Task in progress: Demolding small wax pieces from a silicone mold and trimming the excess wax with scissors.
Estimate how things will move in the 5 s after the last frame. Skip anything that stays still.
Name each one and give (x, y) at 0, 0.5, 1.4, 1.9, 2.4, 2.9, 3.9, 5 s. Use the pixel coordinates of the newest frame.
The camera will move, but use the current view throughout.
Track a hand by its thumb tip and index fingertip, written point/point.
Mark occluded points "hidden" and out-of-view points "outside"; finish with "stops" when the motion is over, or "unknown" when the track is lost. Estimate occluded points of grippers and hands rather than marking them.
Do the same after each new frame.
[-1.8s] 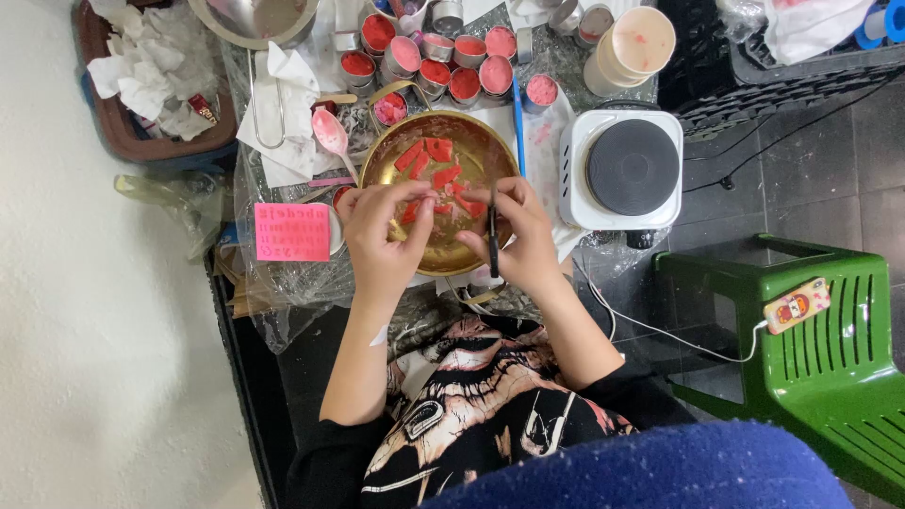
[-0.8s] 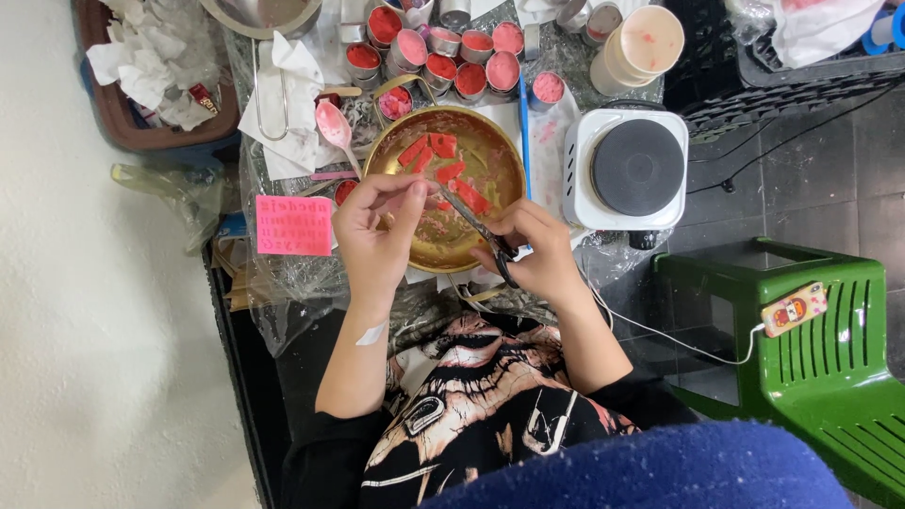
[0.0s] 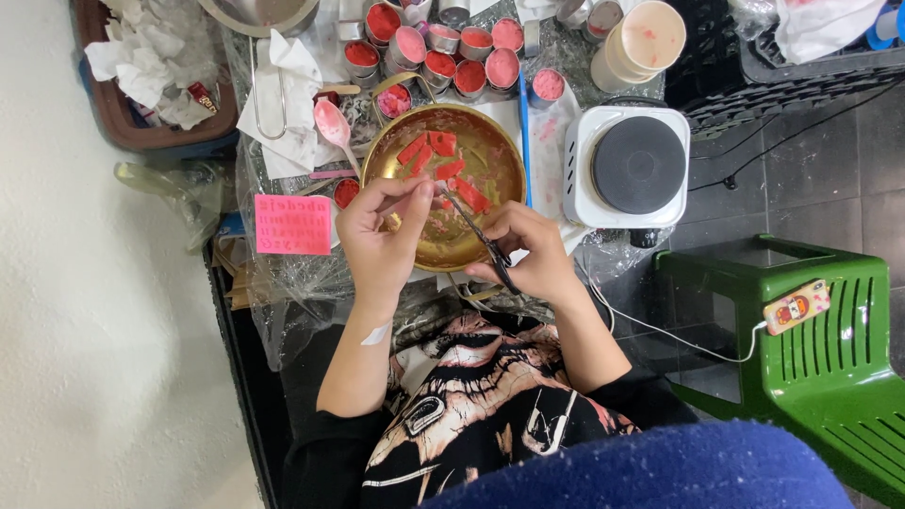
black-handled scissors: (482, 236) (480, 237) (489, 234) (491, 234) (489, 231) (493, 190) (487, 191) (480, 191)
small pink wax piece: (438, 185) (438, 186) (436, 183) (437, 183) (431, 187) (452, 206) (455, 207) (433, 214)
left hand: (426, 189)/(425, 186) (425, 191)/(422, 185) (429, 192)/(427, 180) (430, 191)/(429, 179) (420, 190)/(418, 181) (447, 217)/(438, 215) (441, 222)/(446, 200) (424, 210)/(431, 196)
right hand: (467, 272)/(494, 239) (463, 269)/(492, 239) (478, 268)/(502, 234) (478, 266)/(502, 233) (474, 268)/(500, 231) (457, 215)/(483, 201) (454, 217)/(476, 201) (457, 217)/(474, 202)

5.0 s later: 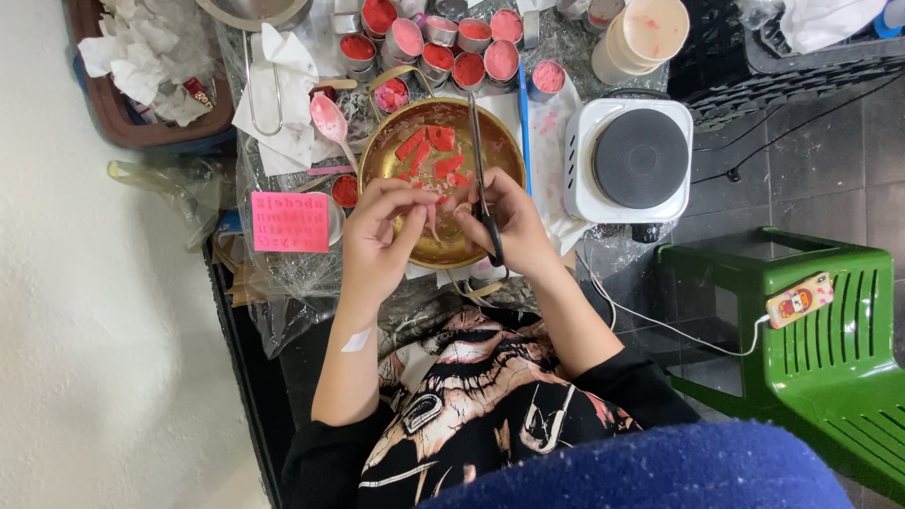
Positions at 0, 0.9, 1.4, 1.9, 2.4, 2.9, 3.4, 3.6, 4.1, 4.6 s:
black-handled scissors: (481, 191) (482, 249) stops
small pink wax piece: (433, 215) (436, 169) (437, 172) (445, 175) (448, 176) (448, 176) (441, 177) (441, 184) (436, 180) (442, 186)
left hand: (424, 210)/(431, 197) (420, 186)/(416, 173) (428, 189)/(422, 174) (433, 193)/(428, 176) (434, 194)/(432, 176) (435, 193)/(430, 177) (437, 200)/(429, 174) (448, 206)/(432, 173) (429, 199)/(426, 174) (435, 201)/(435, 179)
right hand: (457, 217)/(475, 201) (468, 281)/(480, 277) (472, 291)/(485, 273) (473, 290)/(489, 277) (479, 292)/(491, 284) (473, 291)/(492, 282) (474, 293)/(497, 281) stops

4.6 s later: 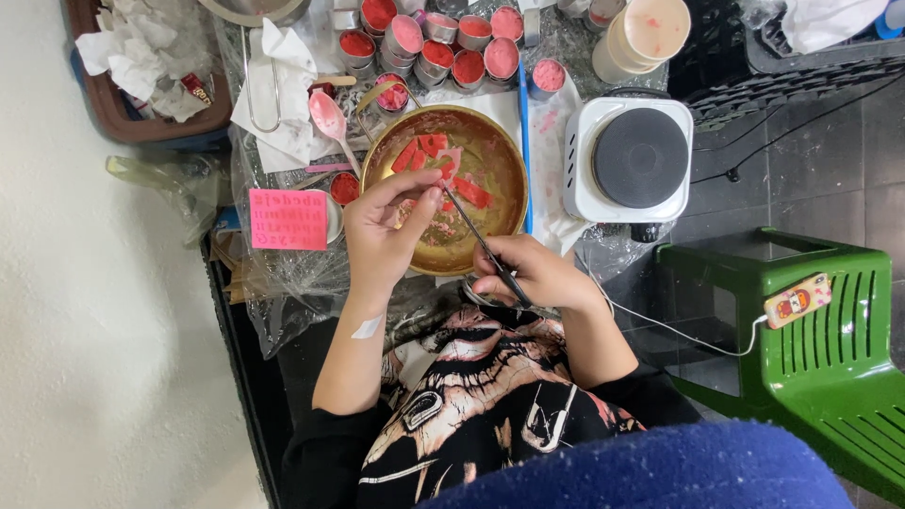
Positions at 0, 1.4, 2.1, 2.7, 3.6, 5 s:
black-handled scissors: (485, 247) (508, 246) (516, 232) (520, 222) (515, 205) (530, 167)
pink silicone alphabet mold: (288, 219) (288, 219) (288, 219) (288, 219) (294, 252) (470, 200)
small pink wax piece: (443, 181) (424, 185) hidden hidden hidden hidden
left hand: (435, 196)/(435, 173) (420, 193)/(422, 175) (373, 77)/(371, 70) (328, 195)/(299, 154) (301, 220)/(288, 199) (445, 217)/(441, 189)
right hand: (474, 289)/(500, 276) (517, 281)/(517, 281) (513, 264)/(512, 266) (516, 272)/(485, 229) (486, 247)/(488, 217) (492, 197)/(512, 165)

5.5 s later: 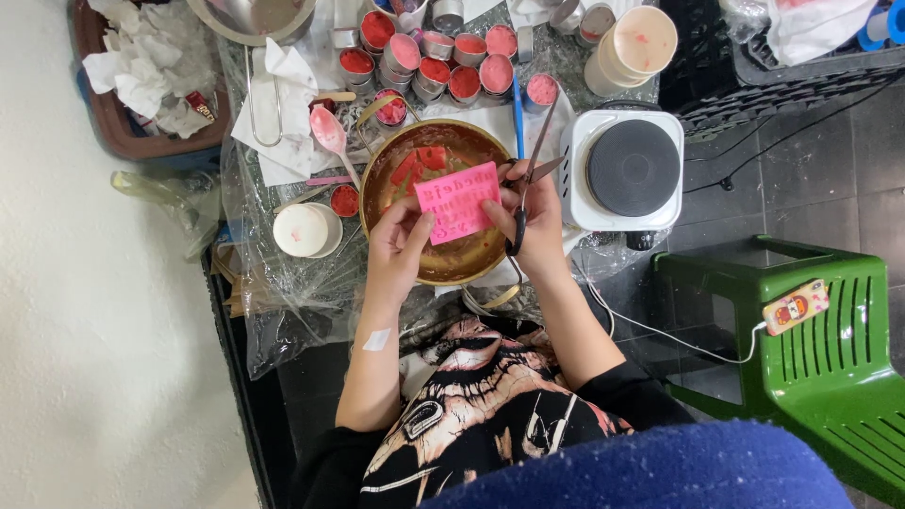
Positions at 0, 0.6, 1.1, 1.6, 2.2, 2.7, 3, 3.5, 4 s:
black-handled scissors: (526, 180) (520, 183) (517, 183) (514, 184) stops
left hand: (430, 217)/(433, 206) (443, 223)/(443, 217) (444, 222)/(444, 214) (447, 220)/(441, 220) (449, 223)/(450, 216) (447, 224)/(454, 213) (447, 223)/(455, 208) (450, 225)/(451, 212) (451, 223)/(447, 208)
right hand: (485, 207)/(511, 175) (470, 221)/(506, 181) stops

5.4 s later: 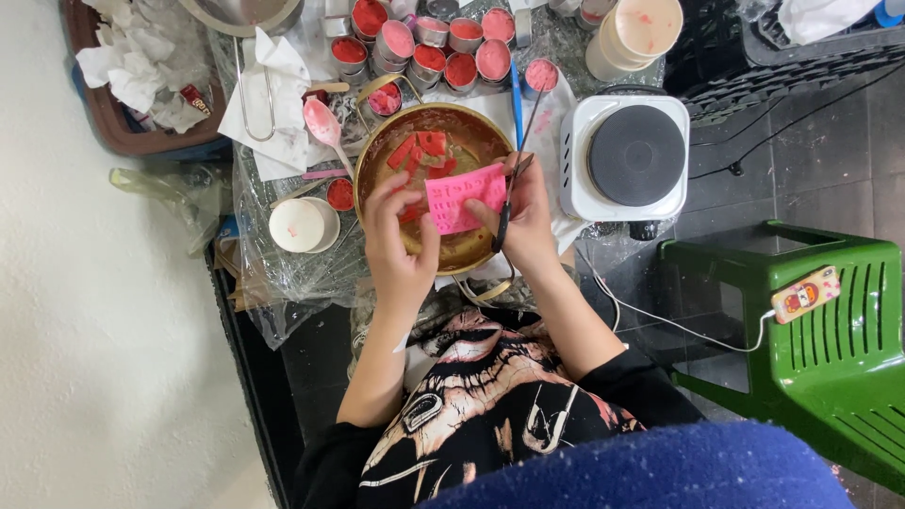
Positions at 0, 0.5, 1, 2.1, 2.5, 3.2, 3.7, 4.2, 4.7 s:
black-handled scissors: (513, 173) (511, 172) (509, 171) (504, 171) (503, 170) (472, 170) (452, 199) (468, 186) (468, 186)
pink silicone alphabet mold: (465, 198) (456, 196) (458, 199) (458, 202) (456, 202) (369, 195) (392, 193) (423, 193) (417, 191)
left hand: (428, 214)/(411, 192) (437, 217)/(426, 195) (424, 214)/(422, 200) (424, 211)/(428, 200) (420, 211)/(424, 200) (349, 227)/(351, 208) (366, 231)/(364, 211) (407, 228)/(404, 208) (416, 233)/(409, 218)
right hand: (465, 207)/(502, 170) (464, 207)/(500, 171) (463, 206)/(498, 170) (461, 205)/(494, 169) (461, 201)/(493, 167) (502, 207)/(482, 152) (486, 221)/(458, 170) (427, 234)/(431, 210) (427, 232)/(433, 212)

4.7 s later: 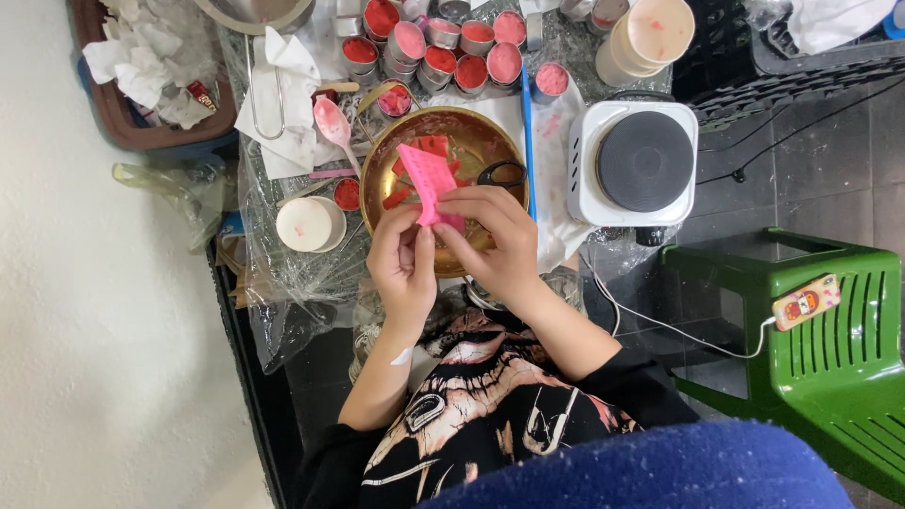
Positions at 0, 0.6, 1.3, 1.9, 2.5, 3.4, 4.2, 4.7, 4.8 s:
pink silicone alphabet mold: (430, 185) (425, 185) (417, 177) (415, 177) (413, 184) (427, 188) (446, 200) (446, 192) (444, 192)
right hand: (440, 227)/(446, 206) (438, 229)/(443, 209) (443, 226)/(445, 208) (451, 216)/(446, 206) (461, 212)/(458, 203) (452, 233)/(452, 216) (448, 242)/(448, 208) (444, 236)/(447, 210) (446, 232)/(446, 212)

